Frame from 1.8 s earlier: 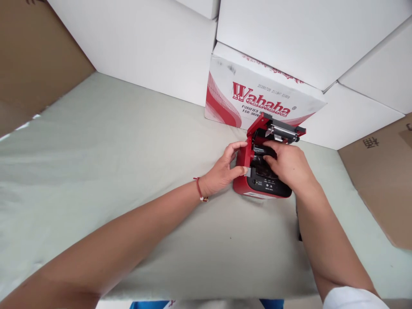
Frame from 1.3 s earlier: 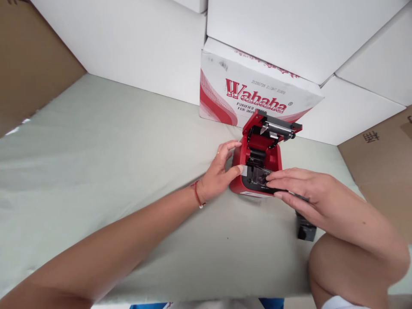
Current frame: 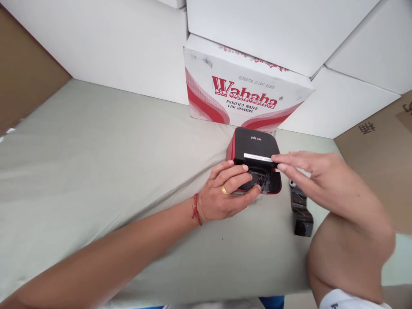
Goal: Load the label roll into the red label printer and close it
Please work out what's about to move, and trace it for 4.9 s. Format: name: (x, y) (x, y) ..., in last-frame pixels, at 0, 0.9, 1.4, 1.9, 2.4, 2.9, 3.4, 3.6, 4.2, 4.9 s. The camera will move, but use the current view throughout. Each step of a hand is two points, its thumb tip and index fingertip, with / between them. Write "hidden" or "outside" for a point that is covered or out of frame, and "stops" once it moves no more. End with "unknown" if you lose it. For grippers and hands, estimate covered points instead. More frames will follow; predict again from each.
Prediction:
black label roll: (259, 180) (260, 173) (257, 177) (252, 160) (250, 155) (296, 168) (281, 164) stops
black label roll: (299, 194) (299, 194) (299, 194) (299, 194) (299, 194) (299, 194) (300, 186) (300, 187) (254, 156) (245, 144)
left hand: (248, 193)/(259, 195) (231, 170)/(247, 155) (235, 169)/(227, 133) (234, 170)/(232, 141) stops
right hand: (281, 166)/(268, 162) (280, 167)/(268, 170) (273, 190)/(254, 198) (268, 159)/(253, 160) (252, 158)/(248, 156) (299, 167)/(297, 166) (305, 189)/(298, 182) (302, 188)/(295, 181) (262, 159)/(251, 150) (254, 149)/(247, 145)

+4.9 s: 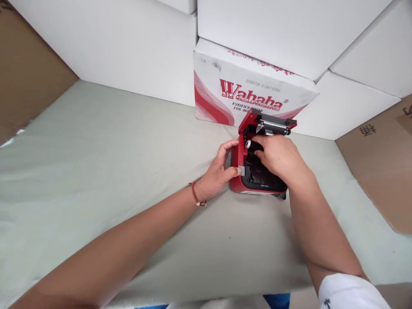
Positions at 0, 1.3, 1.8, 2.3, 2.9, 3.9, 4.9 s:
black label roll: (256, 147) (254, 158) (254, 158) (254, 159) (265, 178) (256, 158) (262, 176)
left hand: (241, 171)/(238, 144) (240, 168)/(239, 146) (249, 196)/(264, 194) (249, 193)/(263, 196) (252, 192)/(262, 193) (239, 168)/(236, 138) (228, 156)/(231, 135)
right hand: (259, 151)/(252, 146) (265, 199)/(257, 172) (284, 192)/(270, 172) unknown

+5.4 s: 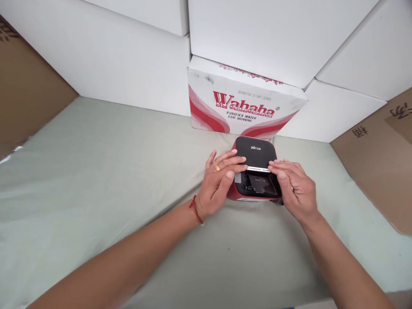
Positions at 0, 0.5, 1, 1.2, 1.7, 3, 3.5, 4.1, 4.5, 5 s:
black label roll: (280, 200) (280, 200) (280, 200) (280, 200) (280, 200) (317, 181) (251, 165) stops
black label roll: (259, 184) (255, 186) (249, 164) (249, 161) (261, 159) (294, 228) stops
left hand: (232, 172)/(248, 170) (238, 174)/(234, 145) (239, 176)/(236, 151) (238, 177)/(236, 152) (239, 177)/(237, 153) (237, 176)/(236, 153) (237, 177)/(237, 154) (237, 176)/(237, 153) (238, 175)/(237, 153) (247, 203)/(261, 195)
right hand: (278, 174)/(265, 170) (268, 196)/(258, 187) (269, 178)/(260, 179) (256, 162)/(253, 167) (264, 164)/(261, 163) (321, 185)/(304, 177) (258, 166)/(247, 163) (253, 160)/(245, 153) (272, 197)/(258, 185) (276, 201)/(263, 196)

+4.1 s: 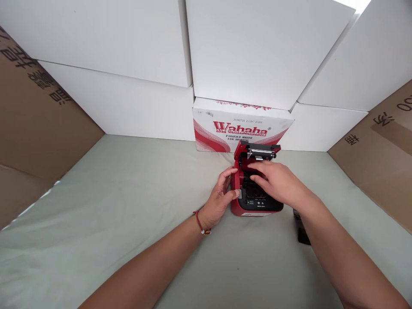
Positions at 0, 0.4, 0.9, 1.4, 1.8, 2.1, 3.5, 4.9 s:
black label roll: (253, 178) (251, 182) (251, 181) (250, 182) (262, 200) (263, 201) (252, 178) (281, 180)
black label roll: (301, 228) (301, 228) (301, 228) (301, 228) (301, 228) (301, 228) (301, 228) (302, 201)
left hand: (240, 192)/(238, 170) (240, 191)/(238, 170) (251, 217)/(264, 208) (256, 217)/(268, 214) (255, 211)/(264, 212) (254, 213)/(263, 211) (240, 192)/(235, 167) (241, 190)/(236, 167)
right hand: (253, 176)/(245, 169) (273, 210)/(259, 199) (277, 213)/(265, 209) (285, 149)/(269, 147) (279, 189)/(266, 184) (277, 189)/(265, 184) (259, 177)/(253, 176) (305, 204)/(298, 197)

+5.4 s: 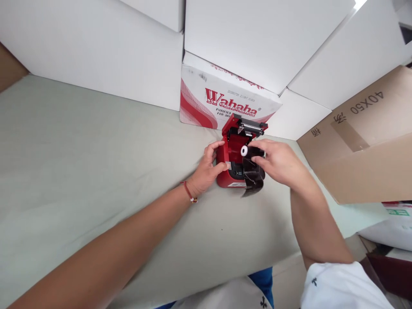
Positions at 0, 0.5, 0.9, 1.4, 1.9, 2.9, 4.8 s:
black label roll: (252, 153) (238, 150) (237, 157) (244, 172) (245, 169) (243, 169) (277, 176)
right hand: (255, 157)/(245, 148) (238, 152)/(231, 143) (264, 124)/(257, 124) (257, 157)/(246, 157) (257, 160)/(244, 159) (257, 173)/(245, 178) (276, 168)/(274, 167)

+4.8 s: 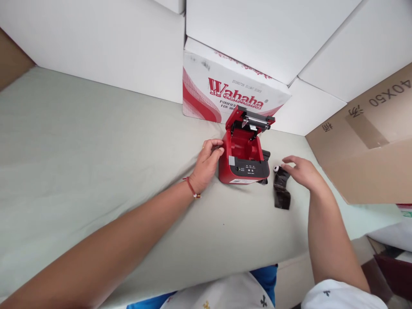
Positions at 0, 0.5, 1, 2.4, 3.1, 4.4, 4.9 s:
black label roll: (266, 157) (277, 168) (252, 147) (250, 168) (247, 168) (241, 152) (241, 152)
black label roll: (282, 173) (280, 194) stops
right hand: (282, 164)/(280, 163) (275, 170)/(268, 166) (255, 152)/(245, 142) (260, 161)/(250, 154) (264, 172)/(248, 168) (302, 166)/(282, 163) (277, 146)/(264, 154)

